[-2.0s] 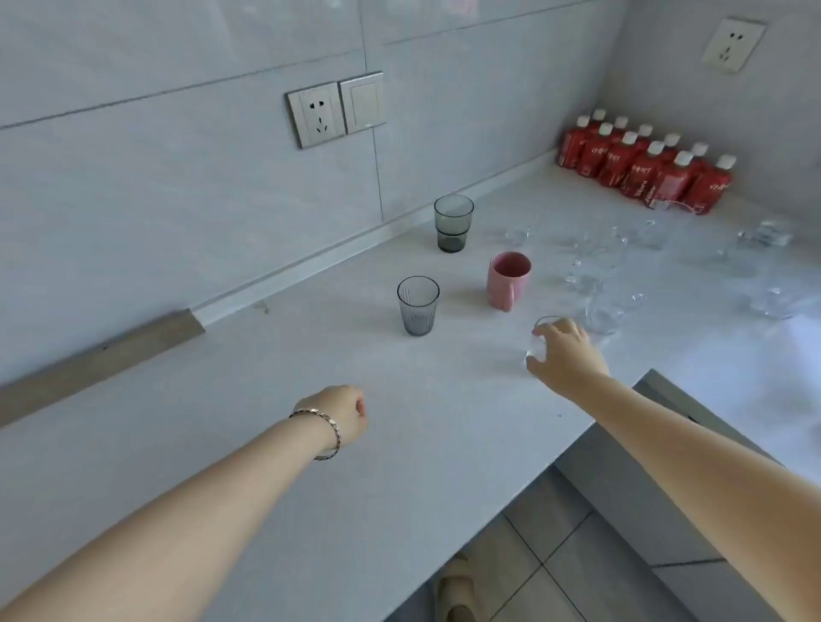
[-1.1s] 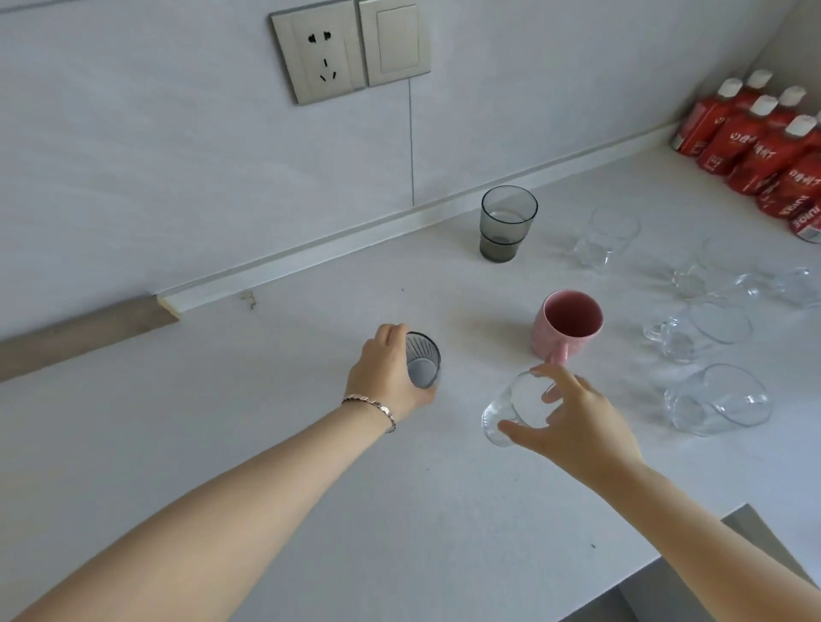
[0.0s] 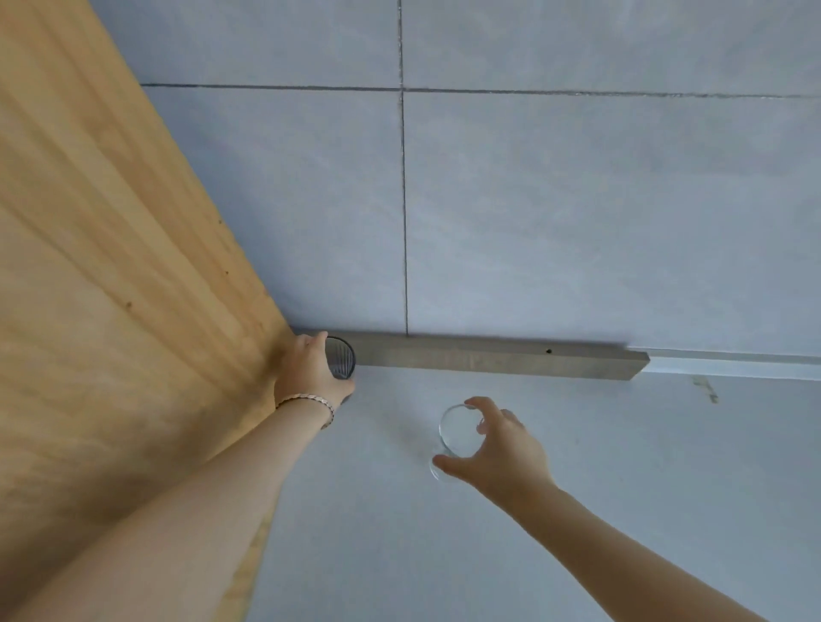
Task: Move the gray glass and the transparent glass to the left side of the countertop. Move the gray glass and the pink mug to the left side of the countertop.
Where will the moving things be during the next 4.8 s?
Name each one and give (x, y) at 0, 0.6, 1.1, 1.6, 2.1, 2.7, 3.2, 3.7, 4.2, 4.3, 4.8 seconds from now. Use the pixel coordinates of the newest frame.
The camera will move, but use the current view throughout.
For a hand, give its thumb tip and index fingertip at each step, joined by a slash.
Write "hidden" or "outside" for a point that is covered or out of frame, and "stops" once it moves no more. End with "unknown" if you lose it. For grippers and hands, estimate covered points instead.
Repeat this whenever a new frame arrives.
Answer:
clear glass with red print: (458, 439) (383, 362) (373, 355) stops
smoky gray stepped glass: outside outside outside outside outside outside outside (767, 528) (469, 431) (456, 399) (447, 363)
pink mug: outside outside outside outside outside outside outside outside (648, 505) (617, 500) (525, 389)
left hand: (353, 380)/(329, 344) (352, 370)/(329, 324) (495, 488)/(490, 479) outside outside outside outside outside/(796, 472) (517, 465)/(465, 385) (493, 430)/(449, 358) (470, 381)/(433, 322)
right hand: (434, 455)/(462, 397) (386, 392)/(404, 345) (591, 543)/(581, 511) outside outside outside outside outside (661, 554)/(660, 453) (623, 542)/(626, 448) (509, 402)/(539, 355)

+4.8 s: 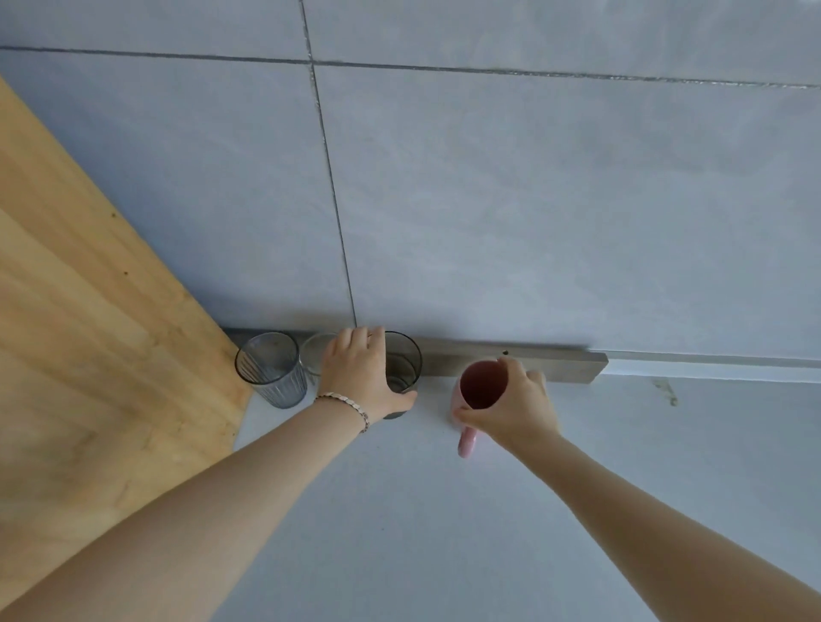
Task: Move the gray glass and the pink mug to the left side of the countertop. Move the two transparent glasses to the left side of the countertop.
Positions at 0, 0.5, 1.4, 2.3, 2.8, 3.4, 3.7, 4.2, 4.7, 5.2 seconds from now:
smoky gray stepped glass: (399, 368) (397, 366) hidden hidden hidden (383, 376) stops
pink mug: (478, 395) (447, 378) stops
clear glass mug: outside outside outside outside outside outside (764, 605) (518, 383) (507, 380) (505, 388)
clear glass mug: outside outside outside outside outside outside (582, 607) (322, 606) (326, 546) (255, 432)
left hand: (417, 388)/(381, 325) (414, 387)/(377, 320) outside outside outside outside outside/(568, 562) outside/(299, 563) (367, 580)/(300, 515) (294, 451)/(228, 430)
right hand: (457, 412)/(492, 360) (427, 404)/(469, 339) outside outside outside outside outside/(795, 565) (491, 397)/(552, 375) (503, 411)/(532, 381) (512, 504)/(507, 488)

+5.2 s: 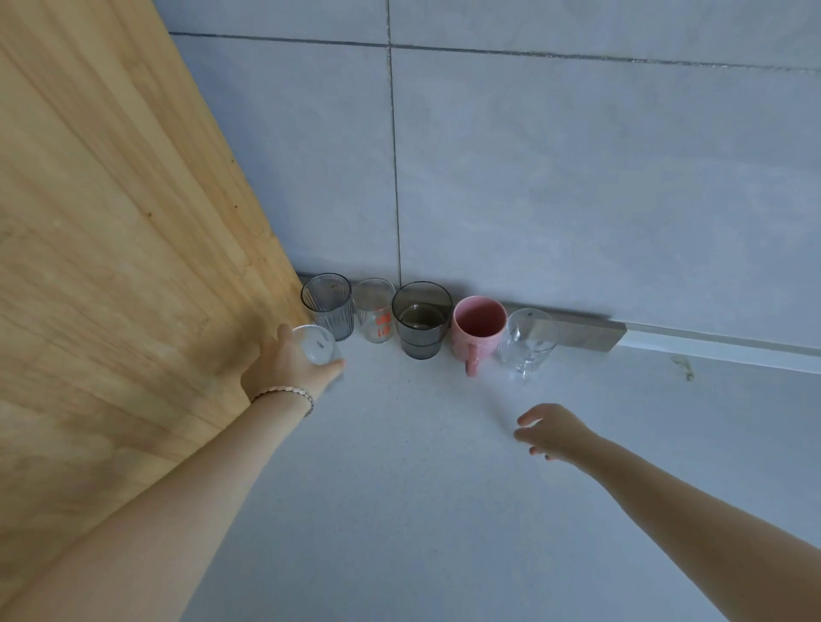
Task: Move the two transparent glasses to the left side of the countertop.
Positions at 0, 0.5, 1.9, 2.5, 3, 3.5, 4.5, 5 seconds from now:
clear glass mug: outside outside outside outside outside outside outside (523, 537)
clear glass mug: outside outside outside outside outside outside outside (368, 505)
left hand: (344, 362)/(295, 342) (337, 359)/(289, 345) outside outside outside outside outside (398, 561)/(362, 461)
right hand: (519, 435)/(518, 426) (527, 456)/(523, 446) outside outside outside outside outside (503, 604)/(533, 480)

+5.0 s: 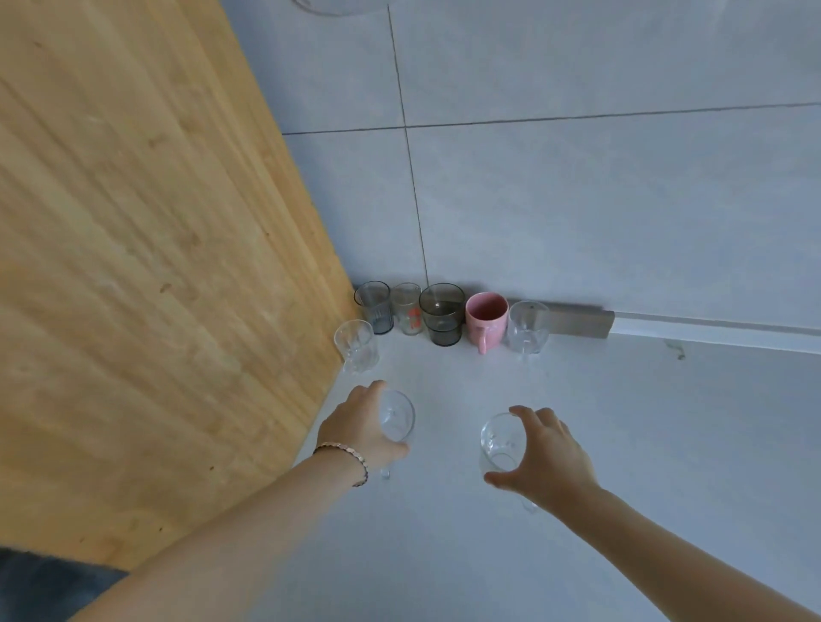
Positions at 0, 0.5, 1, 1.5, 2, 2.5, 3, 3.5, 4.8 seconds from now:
clear glass mug: (504, 446) (457, 374) (431, 352) stops
clear glass mug: (394, 419) (405, 344) (402, 341) (396, 336) hidden hidden hidden hidden hidden
left hand: (410, 442)/(389, 385) (409, 358)/(400, 323) (409, 350)/(397, 317) (410, 359)/(397, 310) (640, 521)/(642, 522) outside outside outside unknown
right hand: (480, 473)/(508, 401) (435, 387)/(474, 351) (409, 358)/(450, 340) (431, 394)/(458, 376) outside unknown

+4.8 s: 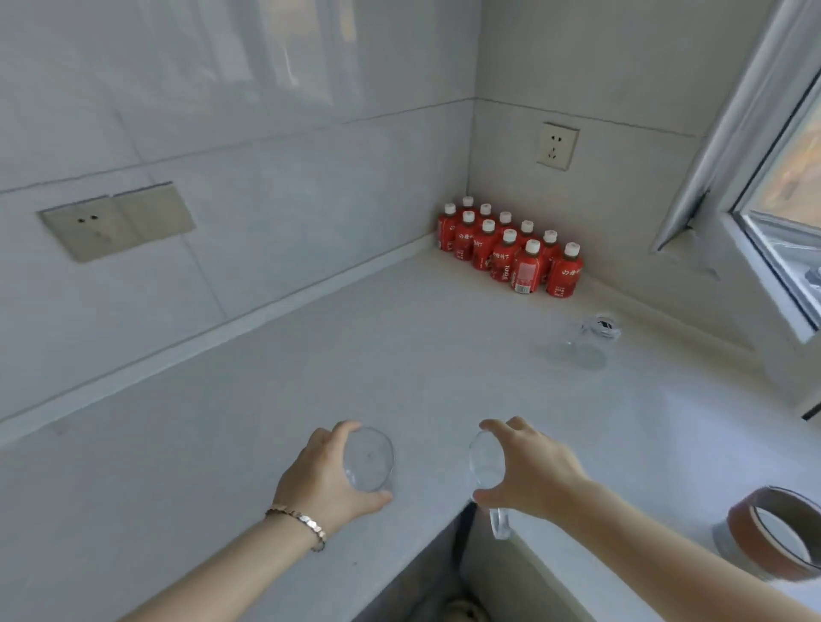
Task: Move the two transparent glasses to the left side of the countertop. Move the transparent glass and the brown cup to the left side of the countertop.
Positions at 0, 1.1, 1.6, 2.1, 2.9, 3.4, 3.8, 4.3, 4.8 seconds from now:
clear glass mug: (489, 469) outside outside outside stops
clear glass mug: (368, 460) outside outside outside outside stops
left hand: (394, 487)/(365, 419) outside outside outside outside (231, 592)/(246, 559) (473, 506)/(468, 484) (575, 359)/(569, 331) (616, 351)/(601, 324)
right hand: (469, 486)/(474, 413) outside outside outside outside outside/(391, 589) outside/(688, 608) (690, 430)/(696, 425) (679, 419)/(683, 417)

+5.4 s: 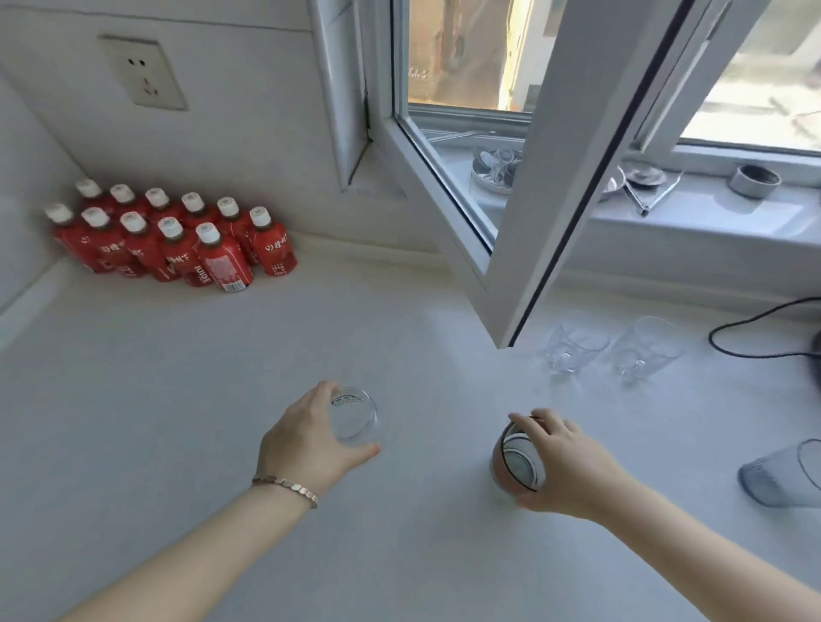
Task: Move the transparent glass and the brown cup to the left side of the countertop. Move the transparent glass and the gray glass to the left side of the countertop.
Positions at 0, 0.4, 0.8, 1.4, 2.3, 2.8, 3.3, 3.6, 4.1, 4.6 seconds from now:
clear glass jar mug with handle: (350, 415) (316, 615) outside hidden hidden hidden hidden hidden hidden hidden
glass cup with brown sleeve: (520, 460) (493, 477) outside hidden hidden hidden hidden hidden hidden hidden
left hand: (381, 437)/(346, 389) (369, 606)/(286, 568) outside unknown
right hand: (507, 489)/(505, 406) (487, 520)/(468, 430) outside unknown

